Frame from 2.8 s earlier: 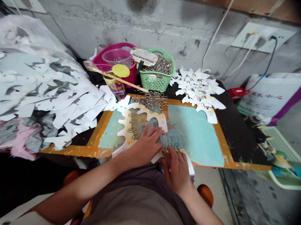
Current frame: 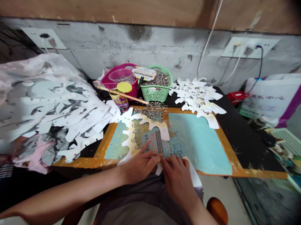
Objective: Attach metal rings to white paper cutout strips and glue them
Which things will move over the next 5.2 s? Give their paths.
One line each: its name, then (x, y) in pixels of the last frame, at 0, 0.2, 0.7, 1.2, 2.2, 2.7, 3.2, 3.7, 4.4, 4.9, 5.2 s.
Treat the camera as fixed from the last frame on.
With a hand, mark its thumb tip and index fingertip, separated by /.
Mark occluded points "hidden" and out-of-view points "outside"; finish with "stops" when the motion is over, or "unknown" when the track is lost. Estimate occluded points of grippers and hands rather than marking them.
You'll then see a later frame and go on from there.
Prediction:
white paper cutout strip with metal rings: (160, 166) (160, 165) (162, 164) (162, 166) (167, 164) (160, 165) (158, 162) (157, 148) (161, 155) (161, 154) (165, 155)
left hand: (155, 162)/(158, 164) (155, 161)/(158, 162) (159, 162)/(163, 159) (158, 162)/(159, 165) (157, 170)/(160, 166) (160, 159)/(158, 161) (151, 146)/(156, 151) (161, 151)/(153, 161) (165, 163)/(152, 170) (158, 146)/(151, 157) unknown
right hand: (166, 168)/(159, 156) (167, 168)/(161, 156) (166, 167)/(164, 162) (165, 166)/(163, 166) (179, 156)/(178, 149) (165, 161)/(164, 161) (165, 164)/(166, 167) (164, 158)/(165, 163) (162, 152)/(167, 159) (171, 147)/(164, 144) (172, 150)/(171, 143)

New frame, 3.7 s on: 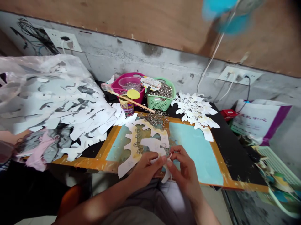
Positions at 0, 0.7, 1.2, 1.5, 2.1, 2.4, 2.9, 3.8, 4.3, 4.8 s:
white paper cutout strip with metal rings: (162, 153) (165, 160) (165, 159) (168, 160) (169, 157) (166, 157) (166, 159) (168, 160) (168, 164) (170, 165)
left hand: (165, 156)/(156, 165) (169, 167)/(155, 173) (162, 151)/(154, 162) unknown
right hand: (169, 162)/(169, 167) (167, 157)/(171, 163) (175, 153)/(168, 150) (174, 156)/(173, 150) (179, 156)/(177, 154) (173, 154)/(172, 154) (170, 156)/(168, 155) (179, 163)/(174, 166) stops

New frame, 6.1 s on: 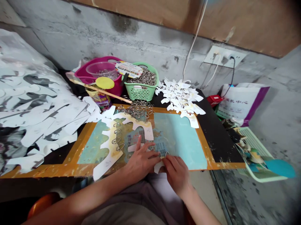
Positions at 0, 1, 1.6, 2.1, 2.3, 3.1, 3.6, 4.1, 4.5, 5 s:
white paper cutout strip with metal rings: (159, 164) (159, 162) (160, 164) (158, 165) (158, 164) (157, 164) (164, 162) (159, 165) (159, 172) (157, 159)
left hand: (156, 160)/(161, 161) (157, 155)/(158, 156) (159, 159)/(160, 156) (157, 160)/(166, 156) (155, 158)/(161, 157) (150, 162)/(156, 160) (152, 169)/(157, 166) (155, 158)/(158, 154) (157, 170)/(154, 167) (149, 159)/(145, 167)
right hand: (165, 163)/(162, 160) (167, 166)/(164, 153) (168, 168)/(162, 159) (166, 171)/(159, 161) (166, 170)/(160, 158) (163, 168)/(159, 159) (176, 156)/(171, 153) (163, 161)/(163, 162) (163, 167)/(165, 150) (165, 160)/(167, 161)

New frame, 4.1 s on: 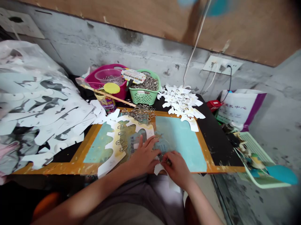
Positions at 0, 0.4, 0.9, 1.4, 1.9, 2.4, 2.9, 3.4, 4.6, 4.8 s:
white paper cutout strip with metal rings: (160, 166) (161, 171) (159, 159) (163, 167) (165, 164) (163, 161) (161, 163) (163, 159) (161, 157) (161, 157)
left hand: (157, 159)/(159, 156) (159, 170)/(156, 167) (152, 159)/(147, 167) (163, 162)/(149, 170) (162, 157)/(155, 166) (160, 153)/(149, 163) (159, 159)/(147, 164) (165, 166)/(164, 159) (162, 158)/(159, 151) (161, 159)/(158, 151)
right hand: (165, 163)/(164, 163) (164, 167)/(166, 150) (166, 160)/(168, 162) (166, 159)/(164, 158) (171, 151)/(165, 154) (168, 152)/(165, 158) (165, 160)/(166, 163) (170, 152)/(164, 157) (171, 156)/(169, 154) (169, 158)/(167, 157)

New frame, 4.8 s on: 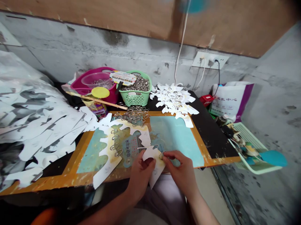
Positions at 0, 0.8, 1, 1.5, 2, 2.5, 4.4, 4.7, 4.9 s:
white paper cutout strip with metal rings: (157, 157) (163, 159) (152, 153) (168, 162) (170, 166) (171, 165) hidden (161, 160) (161, 160)
white paper cutout strip with metal rings: (110, 153) (110, 153) (110, 153) (110, 153) (110, 153) (110, 153) (73, 135) (72, 136) (75, 129)
left hand: (157, 159)/(154, 152) (164, 179)/(171, 171) (169, 169)/(181, 160) (167, 160)/(172, 153) (164, 163)/(174, 161) (169, 161)/(168, 164) (45, 125)/(43, 119) (47, 131)/(52, 126) (72, 127)/(57, 112)
right hand: (165, 157)/(163, 156) (173, 158)/(170, 161) (173, 159)/(170, 162) (173, 159)/(168, 161) (174, 163)/(169, 164) (177, 162)/(171, 159) unknown

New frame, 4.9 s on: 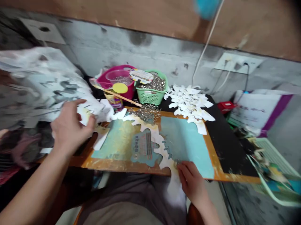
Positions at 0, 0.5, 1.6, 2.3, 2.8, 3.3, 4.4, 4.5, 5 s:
white paper cutout strip with metal rings: (168, 162) (175, 171) (175, 171) (176, 172) (177, 172) (179, 172) (176, 174) (176, 173) (173, 170)
left hand: (95, 117)/(86, 102) (180, 168)/(183, 159) (177, 166)/(176, 169) (177, 167)/(176, 169) (178, 167)/(180, 170) (176, 168)/(179, 171) (173, 161)/(174, 167) stops
right hand: (181, 170)/(176, 168) (181, 172)/(175, 172) (184, 175)/(178, 173) (184, 175)/(180, 180) (187, 176)/(179, 170) (193, 182)/(186, 173) (181, 182)/(182, 169) (182, 180)/(181, 168) (177, 172)/(176, 161)

